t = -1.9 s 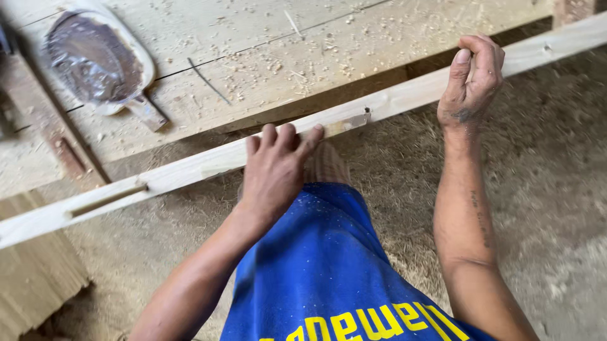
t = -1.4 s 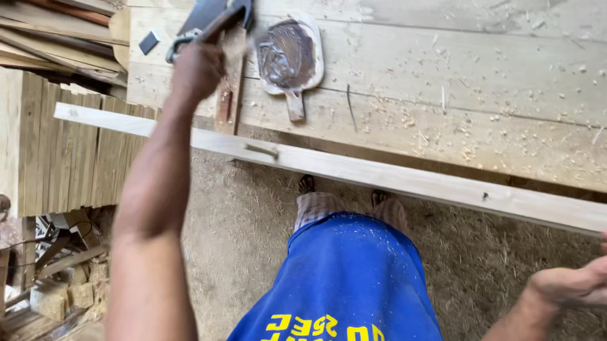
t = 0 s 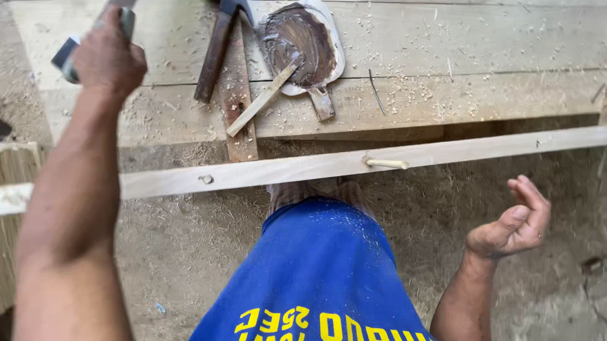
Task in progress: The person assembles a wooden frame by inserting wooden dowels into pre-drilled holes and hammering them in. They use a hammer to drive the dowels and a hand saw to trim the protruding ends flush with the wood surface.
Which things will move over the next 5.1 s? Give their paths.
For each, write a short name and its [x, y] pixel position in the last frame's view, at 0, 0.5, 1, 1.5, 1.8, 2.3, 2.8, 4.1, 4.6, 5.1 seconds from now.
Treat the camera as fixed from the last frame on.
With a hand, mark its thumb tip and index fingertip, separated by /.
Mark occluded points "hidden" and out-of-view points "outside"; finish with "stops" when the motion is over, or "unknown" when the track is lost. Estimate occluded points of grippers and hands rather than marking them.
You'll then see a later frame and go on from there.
hand saw with green and grey handle: [116, 11] [288, 265] [366, 272] [365, 289] [365, 283] [358, 244] [370, 275] [369, 278] [363, 254] [381, 215]
pale round wooden dowel: [386, 164] [386, 164] [390, 170] [387, 168] [385, 163] [383, 154] [392, 157] hidden hidden [548, 133]
left hand: [128, 48]/[118, 17] outside/[247, 293] outside/[332, 298] [350, 339]/outside outside [355, 312]/[354, 322] [357, 329]/outside outside [364, 324]/[365, 331] [361, 292]/[353, 256]
right hand: [519, 212]/[517, 186] [470, 176]/[446, 150] [405, 153]/[382, 165] [409, 139]/[399, 157] [408, 139]/[397, 156] [413, 139]/[400, 150] [421, 137]/[403, 145] unknown

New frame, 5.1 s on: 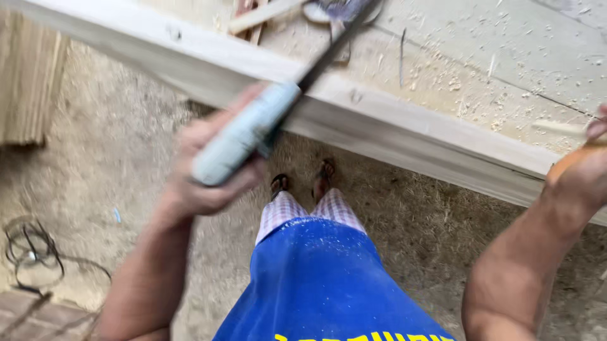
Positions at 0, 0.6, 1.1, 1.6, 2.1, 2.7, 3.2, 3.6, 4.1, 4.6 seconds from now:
hand saw with green and grey handle: [318, 68] outside outside outside outside hidden hidden hidden hidden hidden
pale round wooden dowel: [569, 130] [393, 256] [288, 198] [250, 181] outside outside outside outside outside outside
left hand: [261, 160]/[260, 90] outside outside outside outside outside outside outside outside outside
right hand: outside/[596, 138] [409, 265]/[400, 257] [299, 198]/[296, 201] [241, 184]/[240, 181] outside outside outside outside outside outside

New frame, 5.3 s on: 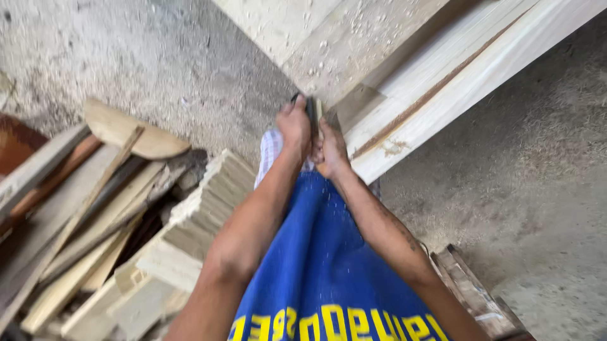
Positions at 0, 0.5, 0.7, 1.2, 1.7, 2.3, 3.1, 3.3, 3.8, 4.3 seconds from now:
pale round wooden dowel: [319, 119] [318, 128] [318, 131] [316, 126] [321, 120] hidden hidden [317, 139] [363, 214] outside
small dark metal blade: [310, 113] [315, 119] [311, 125] [315, 124] [309, 113] [313, 112] [317, 110] [285, 104] [304, 59] [292, 69]
left hand: [302, 97]/[307, 105] [303, 108]/[307, 117] [296, 110]/[301, 115] [305, 108]/[307, 116] [298, 106]/[306, 115] [307, 111]/[303, 118] [310, 104]/[307, 112] [274, 89]/[283, 98] [303, 56]/[298, 50] outside
right hand: [324, 120]/[317, 132] [321, 124]/[313, 133] [322, 132]/[315, 142] [324, 125]/[315, 134] [328, 122]/[323, 139] [325, 128]/[313, 130] [326, 126]/[318, 133] [326, 133]/[314, 145] [373, 203]/[357, 214] outside

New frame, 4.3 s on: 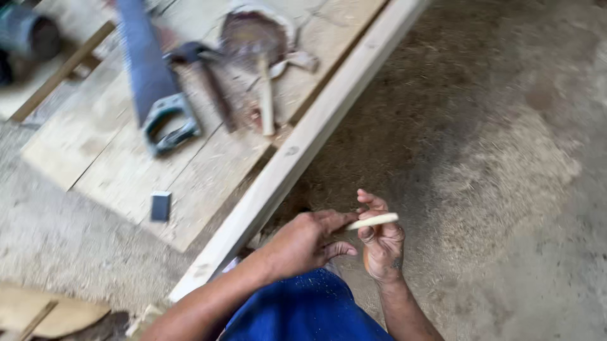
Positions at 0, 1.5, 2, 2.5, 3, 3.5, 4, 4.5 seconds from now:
pale round wooden dowel: [370, 222] [239, 39] [249, 43] [248, 40] [248, 39] [265, 24] outside outside
left hand: [347, 239]/[351, 214] [235, 45]/[232, 39] [244, 50]/[242, 48] [247, 46]/[241, 45] [246, 44]/[244, 43] [269, 26]/[265, 33] outside outside
right hand: [359, 229]/[360, 219] [453, 152]/[449, 156] [454, 145]/[450, 151] [456, 140]/[451, 147] [458, 132]/[454, 138] [464, 107]/[457, 115] outside outside

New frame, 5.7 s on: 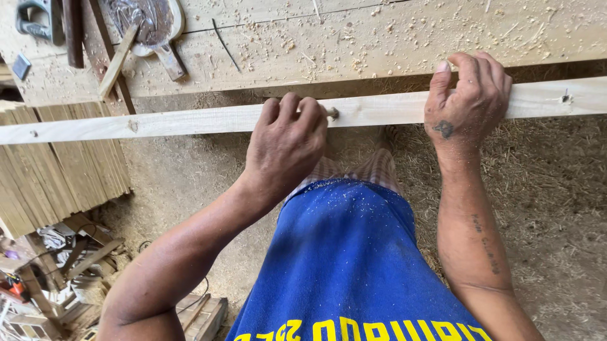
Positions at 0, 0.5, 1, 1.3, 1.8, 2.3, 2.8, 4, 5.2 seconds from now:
pale round wooden dowel: [318, 113] [307, 117] [310, 122] [309, 124] [311, 124] [313, 126] [308, 131] [309, 126] [321, 147]
left hand: [313, 129]/[311, 110] [300, 123]/[299, 115] [305, 132]/[302, 124] [303, 131]/[302, 124] [304, 133]/[302, 120] [305, 140]/[309, 128] [301, 140]/[305, 132] [300, 138]/[307, 125] [298, 156]/[293, 138]
right hand: [451, 67]/[451, 62] [450, 69]/[451, 63] [452, 70]/[450, 64] [450, 70]/[449, 64] [452, 70]/[450, 64] [450, 70]/[449, 64] [451, 72]/[449, 65] [450, 70]/[449, 65] [321, 157]/[310, 154]

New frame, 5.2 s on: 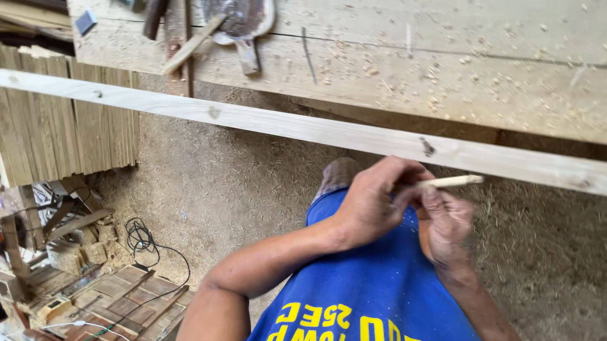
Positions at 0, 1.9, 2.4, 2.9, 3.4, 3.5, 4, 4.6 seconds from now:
pale round wooden dowel: [441, 183] [537, 149] [605, 127] [605, 127] [600, 128] [599, 128] [595, 130] [601, 131]
flat wooden glue stick: [194, 44] [155, 19] [334, 136] [366, 162] [363, 178] [362, 177] [364, 172] [403, 196]
left hand: [421, 187]/[424, 169] [166, 11]/[166, 6] [367, 141]/[368, 124] [400, 167]/[396, 150] [392, 180]/[383, 166] [386, 184]/[379, 170] [394, 164]/[390, 149] [431, 174]/[428, 163]
right hand: [429, 191]/[414, 184] [545, 134]/[552, 130] [579, 127]/[581, 118] [580, 130]/[579, 119] [574, 133]/[571, 123] [575, 133]/[572, 123] [574, 134]/[572, 122] [584, 134]/[580, 122]

